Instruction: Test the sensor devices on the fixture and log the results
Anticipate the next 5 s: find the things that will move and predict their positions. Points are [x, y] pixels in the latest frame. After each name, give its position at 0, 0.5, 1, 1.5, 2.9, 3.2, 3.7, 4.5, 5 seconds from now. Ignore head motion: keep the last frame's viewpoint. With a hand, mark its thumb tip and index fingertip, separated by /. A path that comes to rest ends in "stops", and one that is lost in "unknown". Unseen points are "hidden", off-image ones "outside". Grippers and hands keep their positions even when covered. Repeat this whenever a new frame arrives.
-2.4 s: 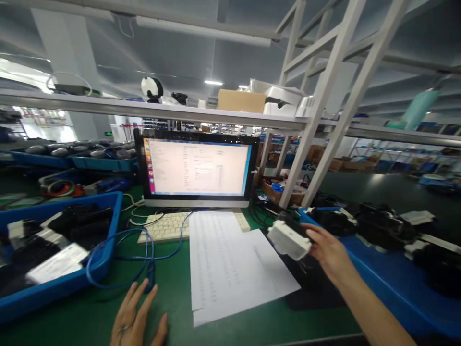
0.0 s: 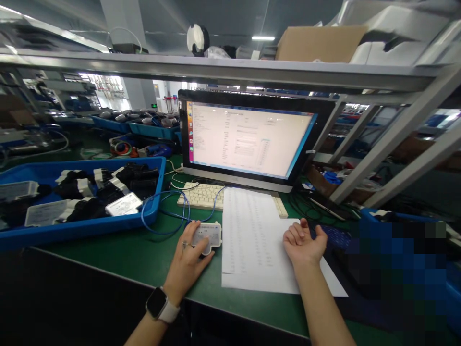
left hand: [207, 249]/[209, 242] [209, 252]/[209, 244] [208, 250]/[209, 243] [208, 250]/[209, 243] [208, 250]/[209, 243] [208, 250]/[209, 243] [208, 251]/[209, 243] [210, 250]/[207, 233] [183, 239]/[182, 233]

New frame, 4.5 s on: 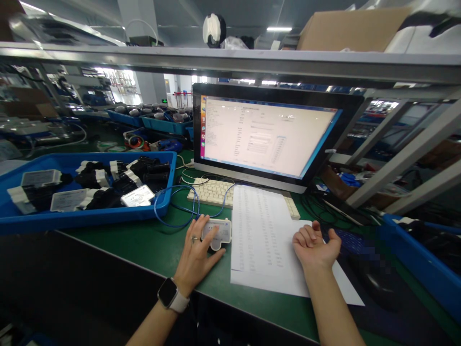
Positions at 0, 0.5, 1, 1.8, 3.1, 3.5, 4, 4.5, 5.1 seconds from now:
blue cable with probe plug: [197, 214] [197, 214] [189, 222] [202, 210] [207, 219] [209, 219] stops
black computer mouse: [373, 280] [373, 280] [373, 280] [373, 280] [373, 280] [365, 273] stops
left hand: [219, 246]/[217, 228] [193, 233]/[191, 227] [196, 229]/[196, 225] [206, 214]/[203, 203] [208, 227]/[211, 215] [206, 230]/[210, 219] stops
right hand: [330, 228]/[318, 226] [326, 230]/[317, 225] [323, 230]/[315, 225] [321, 228]/[314, 225] [397, 263]/[386, 263] [357, 275]/[358, 259] stops

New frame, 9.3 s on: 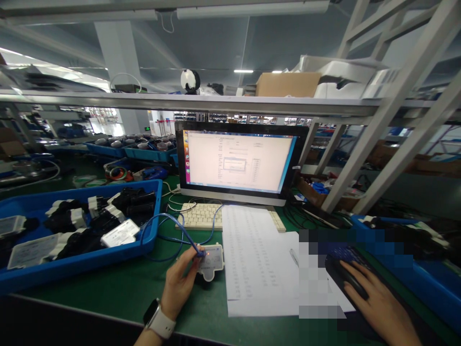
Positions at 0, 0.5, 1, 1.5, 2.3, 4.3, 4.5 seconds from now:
blue cable with probe plug: [199, 251] [199, 252] [199, 252] [199, 252] [199, 251] [173, 241] [176, 240]
left hand: [197, 262]/[200, 249] [197, 262]/[201, 250] [197, 262]/[201, 250] [197, 261]/[201, 250] [198, 261]/[200, 250] [184, 248]/[175, 239] [185, 249]/[177, 237]

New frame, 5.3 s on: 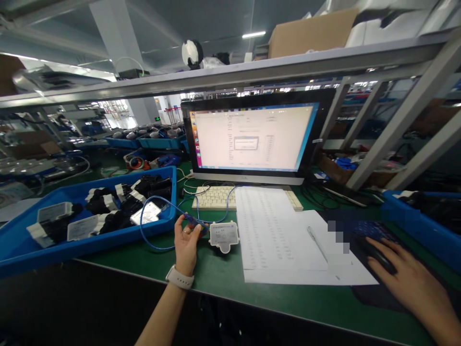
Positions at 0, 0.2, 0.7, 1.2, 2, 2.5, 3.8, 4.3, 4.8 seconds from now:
blue cable with probe plug: [191, 221] [193, 221] [210, 222] [213, 223] [215, 228] stops
left hand: [199, 225]/[186, 214] [202, 226]/[188, 215] [215, 231]/[207, 215] [215, 233]/[210, 217] [215, 237]/[217, 226] [215, 235]/[216, 224] [214, 237]/[219, 231] stops

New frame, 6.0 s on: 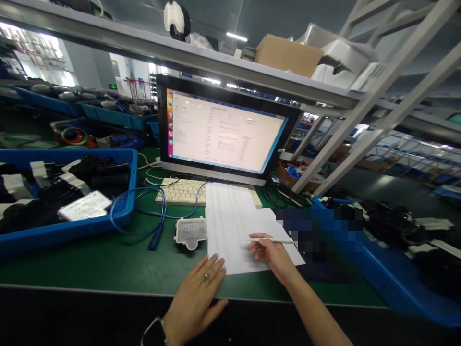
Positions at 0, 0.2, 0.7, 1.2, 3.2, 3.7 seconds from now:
white pen: [274, 241] [261, 244] [251, 240] [250, 241] hidden [265, 251]
left hand: [221, 297]/[228, 272] [216, 296]/[229, 268] [206, 298]/[227, 268] [206, 299]/[227, 269] unknown
right hand: [259, 237]/[254, 239] [249, 243]/[251, 247] [249, 248]/[256, 259] [250, 249]/[256, 259] unknown

